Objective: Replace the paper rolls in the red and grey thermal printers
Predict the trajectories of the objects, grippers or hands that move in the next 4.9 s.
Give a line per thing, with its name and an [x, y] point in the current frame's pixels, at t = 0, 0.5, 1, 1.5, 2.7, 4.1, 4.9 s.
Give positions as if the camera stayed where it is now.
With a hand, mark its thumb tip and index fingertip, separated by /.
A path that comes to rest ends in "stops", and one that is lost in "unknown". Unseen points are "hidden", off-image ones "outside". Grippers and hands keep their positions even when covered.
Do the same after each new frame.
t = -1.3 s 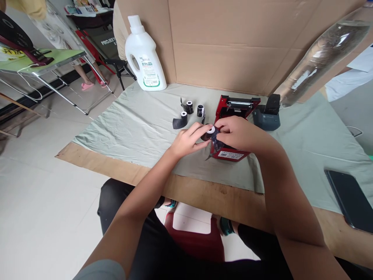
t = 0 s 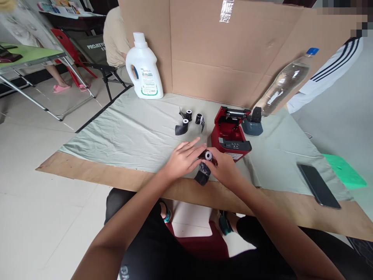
black paper roll with printed tail: [206, 156] [204, 150] [198, 146] [191, 136] [189, 138] [192, 136] [192, 133]
left hand: [201, 158]/[207, 149] [197, 154]/[203, 146] [196, 151]/[195, 141] [187, 142]/[185, 138] [191, 144]/[189, 134] [184, 148]/[184, 130] [186, 150]/[186, 133]
right hand: [203, 160]/[202, 153] [201, 154]/[204, 144] [198, 151]/[197, 144] [189, 139]/[188, 137] [193, 134]/[192, 138] [194, 137]/[192, 132] [191, 138]/[195, 124]

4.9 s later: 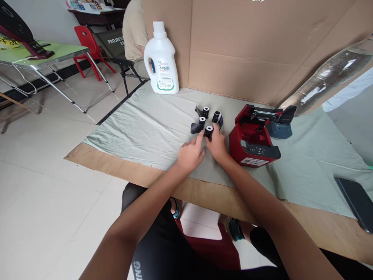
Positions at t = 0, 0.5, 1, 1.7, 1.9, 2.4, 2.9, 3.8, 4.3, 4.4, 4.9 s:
red thermal printer: [254, 138] [254, 138] [254, 138] [254, 138] [254, 138] [254, 138] [254, 138] [290, 149] [277, 150] [273, 149] [283, 153]
black paper roll: [200, 124] [200, 124] [206, 129] [215, 139] [219, 150] [259, 135] [254, 137] hidden hidden hidden hidden
left hand: [202, 150]/[203, 132] [201, 151]/[200, 136] [200, 151]/[198, 151] [204, 143]/[203, 134] [215, 154]/[218, 147] [221, 161]/[223, 149] [222, 164]/[225, 155] [259, 143]/[261, 143] [244, 129]/[244, 117] [239, 133]/[240, 122] [261, 134]/[259, 133]
right hand: [207, 137]/[213, 123] [213, 129]/[214, 120] unknown

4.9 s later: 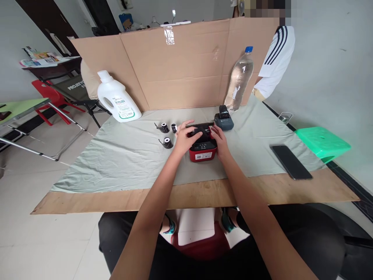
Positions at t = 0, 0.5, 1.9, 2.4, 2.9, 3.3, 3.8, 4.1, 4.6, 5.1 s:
red thermal printer: [202, 144] [204, 145] [198, 118] stops
grey thermal printer: [224, 121] [224, 121] [224, 121] [224, 121] [224, 122] [212, 140] [210, 148] [211, 151] stops
right hand: [211, 132]/[211, 125] [212, 132]/[208, 130] [198, 128]/[204, 115] [205, 122]/[214, 111] [218, 131]/[231, 122] [207, 149]/[219, 137] [202, 157]/[217, 142] [205, 162]/[219, 144] stops

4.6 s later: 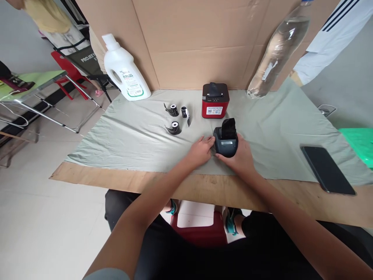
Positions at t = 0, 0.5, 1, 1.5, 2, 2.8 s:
left hand: [208, 149]/[216, 139] [209, 151]/[214, 139] [207, 142]/[212, 135] [221, 145]/[217, 127] [217, 147]/[224, 144] [209, 141]/[217, 130]
right hand: [217, 154]/[235, 133] [216, 155]/[236, 133] [215, 155]/[233, 134] [230, 146]/[236, 130] [241, 124]/[232, 122] [228, 135]/[225, 133]

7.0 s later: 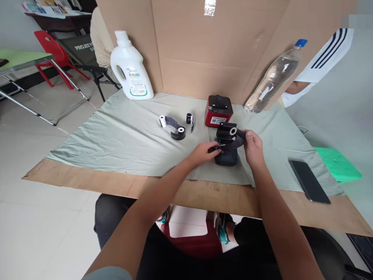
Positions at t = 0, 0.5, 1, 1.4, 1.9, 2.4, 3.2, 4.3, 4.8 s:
black paper roll: [231, 133] [227, 139] [226, 141] [225, 144] [227, 144] hidden hidden hidden hidden
left hand: [221, 150]/[217, 153] [230, 171]/[220, 175] [223, 160]/[226, 158] [222, 159]/[226, 159] [226, 158]/[229, 158] [228, 157]/[231, 157] [220, 149]/[222, 134] [212, 153]/[214, 143] [203, 156]/[200, 144]
right hand: [247, 131]/[240, 133] [232, 140]/[231, 138] [231, 141]/[228, 137] [230, 141]/[230, 137] [236, 136]/[235, 133] [235, 147]/[233, 139] [233, 147]/[233, 132] [237, 144]/[239, 134] [238, 141]/[239, 136]

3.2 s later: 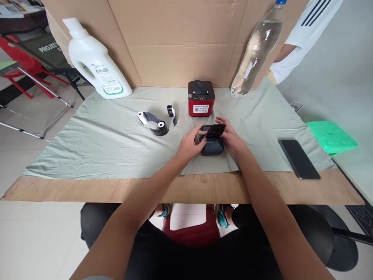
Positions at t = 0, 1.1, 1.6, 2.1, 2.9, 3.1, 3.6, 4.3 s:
grey thermal printer: [211, 141] [211, 140] [211, 140] [211, 140] [209, 140] [213, 134] [230, 113] [231, 114]
left hand: [204, 140]/[203, 123] [197, 144]/[199, 134] [188, 149]/[184, 137] [185, 154]/[179, 141] [185, 155]/[180, 142] stops
right hand: [216, 135]/[216, 119] [221, 132]/[223, 121] [222, 128]/[224, 122] [222, 128]/[224, 123] [199, 150]/[221, 135] [206, 144]/[226, 128] [222, 122]/[240, 110] [221, 124]/[240, 112]

